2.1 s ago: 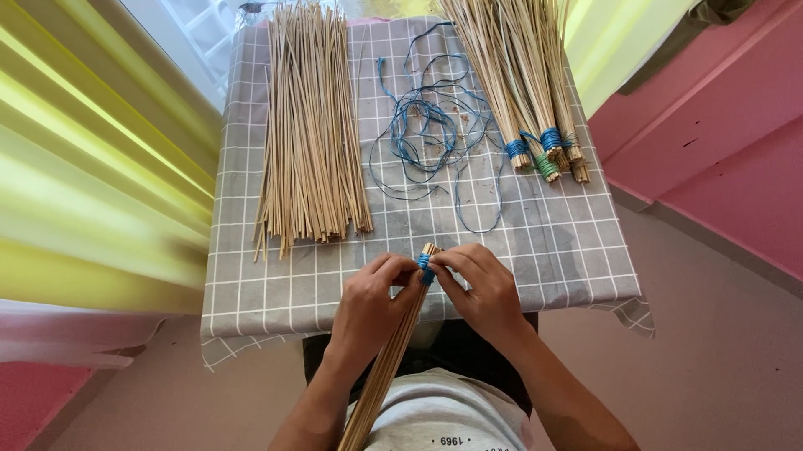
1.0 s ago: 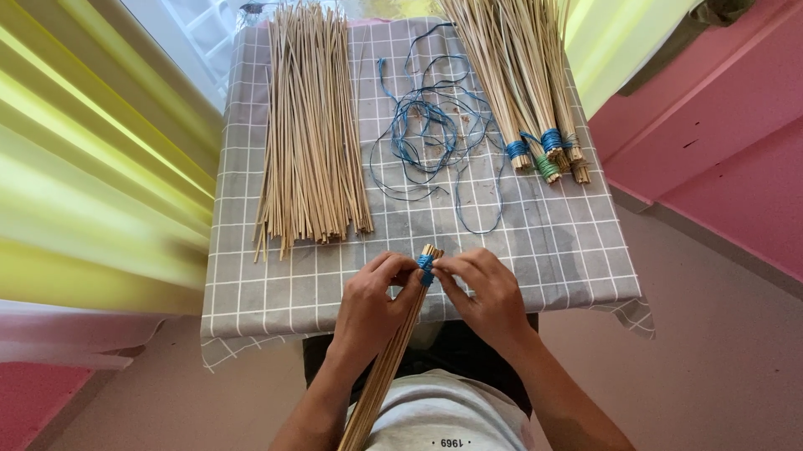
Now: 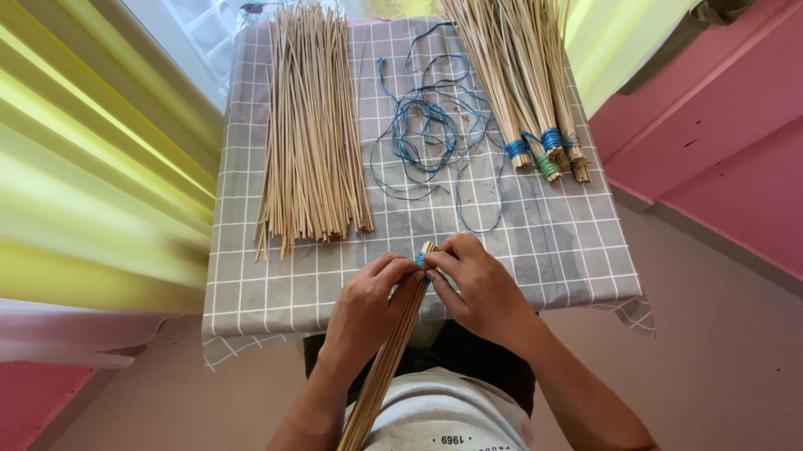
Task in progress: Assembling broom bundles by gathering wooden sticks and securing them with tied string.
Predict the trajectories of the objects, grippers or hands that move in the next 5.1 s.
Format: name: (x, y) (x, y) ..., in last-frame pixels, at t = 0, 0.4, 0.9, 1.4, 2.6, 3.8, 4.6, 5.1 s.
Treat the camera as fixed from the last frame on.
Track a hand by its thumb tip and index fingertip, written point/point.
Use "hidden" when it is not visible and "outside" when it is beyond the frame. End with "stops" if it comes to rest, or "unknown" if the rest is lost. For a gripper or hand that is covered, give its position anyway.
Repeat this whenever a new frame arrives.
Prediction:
stick bundle tied with blue string: (386, 361) (389, 360) (390, 362) (389, 361) (396, 358) (382, 356) (343, 370) (328, 181)
left hand: (416, 273)/(423, 275) (414, 273)/(423, 272) (419, 271)/(425, 272) (418, 269)/(418, 273) (420, 263)/(420, 278) (422, 254)/(426, 276) (469, 317)/(456, 314) (464, 388)/(475, 392)
right hand: (432, 271)/(425, 263) (423, 291)/(433, 275) (428, 281)/(438, 278) (429, 277)/(437, 273) (448, 281)/(445, 283) (441, 272)/(438, 276) (465, 302)/(463, 291) (422, 301)/(383, 296)

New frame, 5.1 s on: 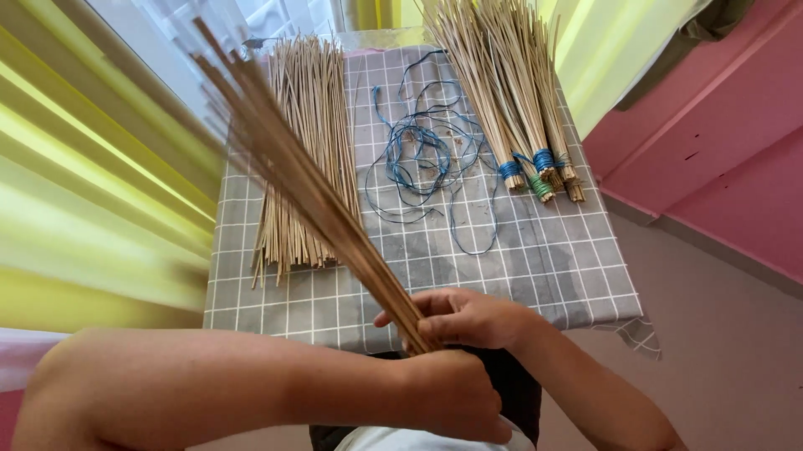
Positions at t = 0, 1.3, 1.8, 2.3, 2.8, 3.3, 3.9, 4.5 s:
stick bundle tied with blue string: (324, 213) (491, 79) (482, 67) stops
untied bunch of thin wooden sticks: hidden hidden hidden hidden (320, 150) (325, 107) (363, 84) (368, 81)
left hand: (465, 417)/(476, 422) (371, 230)/(370, 230) (351, 212)/(350, 212) (356, 162)/(342, 156) (330, 162)/(333, 168) (336, 130)/(329, 133) (380, 117)/(375, 113) (383, 104)/(379, 101)
right hand: (417, 330)/(381, 324) (489, 88)/(509, 78) (482, 81)/(494, 68) (370, 158)/(372, 158) (379, 150)/(369, 157) (359, 167)/(351, 176) (379, 145)/(365, 150) (389, 134)/(386, 137)

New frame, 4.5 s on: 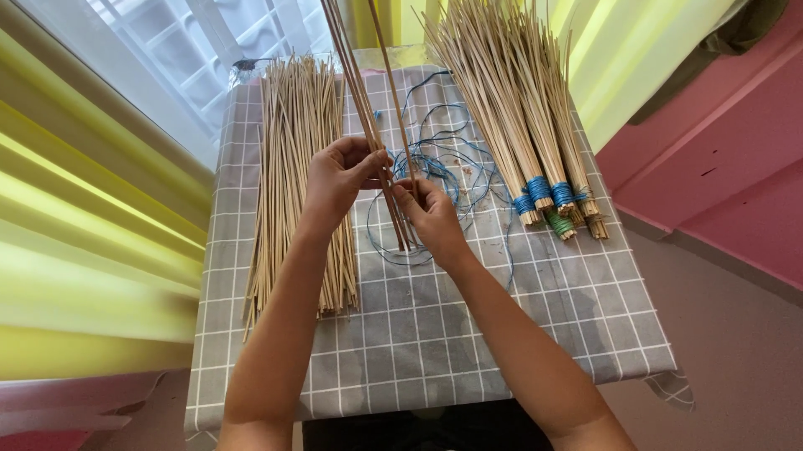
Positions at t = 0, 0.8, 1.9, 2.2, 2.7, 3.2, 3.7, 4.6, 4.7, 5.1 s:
untied bunch of thin wooden sticks: (370, 125) (379, 130) (407, 130) (403, 130) (405, 130) (405, 131) (404, 133) (394, 134) (397, 135) (403, 136)
left hand: (389, 153)/(383, 146) (396, 157)/(389, 149) (338, 193)/(323, 193) (319, 204)/(317, 205) (329, 164)/(325, 166) (390, 162)/(389, 148) (392, 159)/(385, 144) (395, 163)/(383, 143) (390, 165)/(381, 147) (322, 199)/(315, 199)
right hand: (395, 185)/(391, 187) (417, 176)/(404, 185) (411, 184)/(402, 198) (408, 187)/(398, 200) (405, 188)/(393, 199) (390, 198)/(392, 205) (399, 189)/(394, 202) (398, 197)/(390, 206) (399, 193)/(389, 208) (407, 187)/(394, 203)

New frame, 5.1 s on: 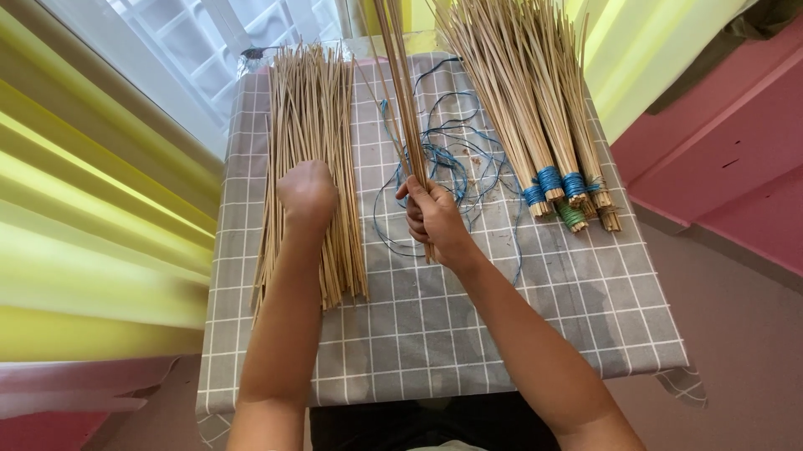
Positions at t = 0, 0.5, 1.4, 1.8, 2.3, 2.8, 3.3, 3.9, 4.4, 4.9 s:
untied bunch of thin wooden sticks: (409, 125) (418, 125) (387, 133) (407, 127) (413, 129) (415, 130) (427, 128) (401, 128) (417, 129) (423, 129)
left hand: (329, 190)/(322, 190) (331, 160)/(328, 165) (365, 139)/(366, 145) (337, 196)/(334, 202) (319, 172)/(316, 176) (392, 148)/(385, 144) (387, 141)/(380, 140) (392, 145)/(385, 145) (366, 195)/(341, 191) (342, 190)/(330, 195)
right hand: (413, 177)/(399, 194) (415, 176)/(401, 191) (389, 194)/(384, 203) (406, 184)/(397, 197) (411, 181)/(397, 193) (395, 190)/(397, 191) (419, 175)/(413, 188) (401, 180)/(401, 197) (406, 178)/(402, 197) (414, 175)/(407, 193)

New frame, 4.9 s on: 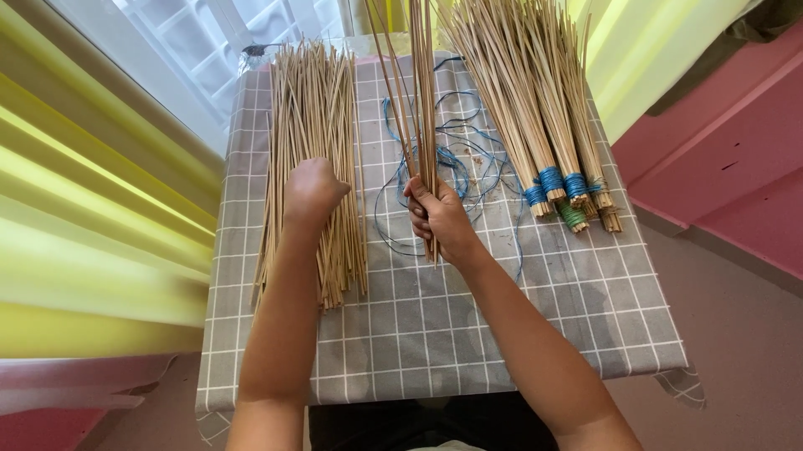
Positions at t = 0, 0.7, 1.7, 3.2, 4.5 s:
left hand: (343, 189)/(330, 193) (329, 156)/(324, 155) (395, 141)/(389, 138) (366, 196)/(351, 199) (339, 193)/(331, 198)
right hand: (415, 174)/(408, 192) (416, 175)/(406, 190) (395, 190)/(398, 190) (424, 172)/(409, 179) (411, 180)/(405, 186)

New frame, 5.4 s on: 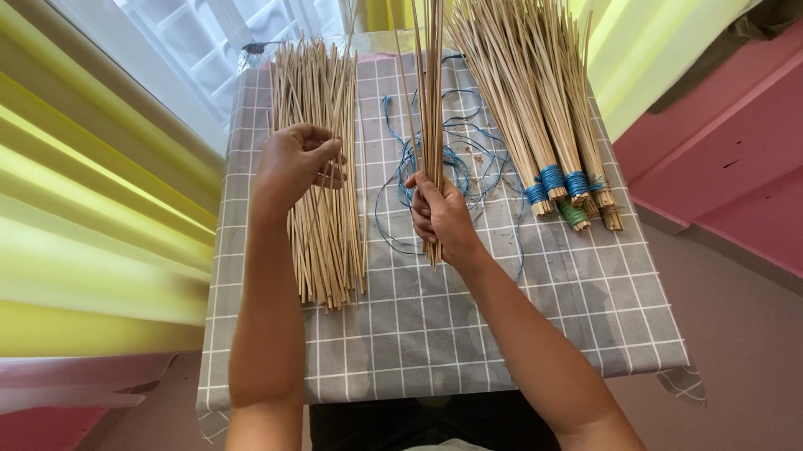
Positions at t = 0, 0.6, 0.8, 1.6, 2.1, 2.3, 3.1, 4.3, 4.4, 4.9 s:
untied bunch of thin wooden sticks: (432, 128) (421, 129) (414, 128) (432, 131) (433, 132) (413, 133) (420, 131) (420, 130) (425, 131) (437, 131)
left hand: (338, 143)/(334, 141) (396, 146)/(393, 143) (402, 148)/(396, 146) (374, 191)/(355, 194) (360, 166)/(354, 165) (388, 157)/(385, 156) (344, 185)/(326, 189) (349, 198)/(339, 197) (349, 195)/(337, 195) (325, 163)/(325, 166)
right hand: (421, 174)/(408, 183) (399, 184)/(403, 188) (397, 187)/(404, 191) (414, 177)/(405, 185) (419, 173)/(407, 185) (394, 187)/(396, 194) (408, 179)/(402, 198) (410, 180)/(404, 198) (411, 179)/(403, 198) (423, 171)/(411, 185)

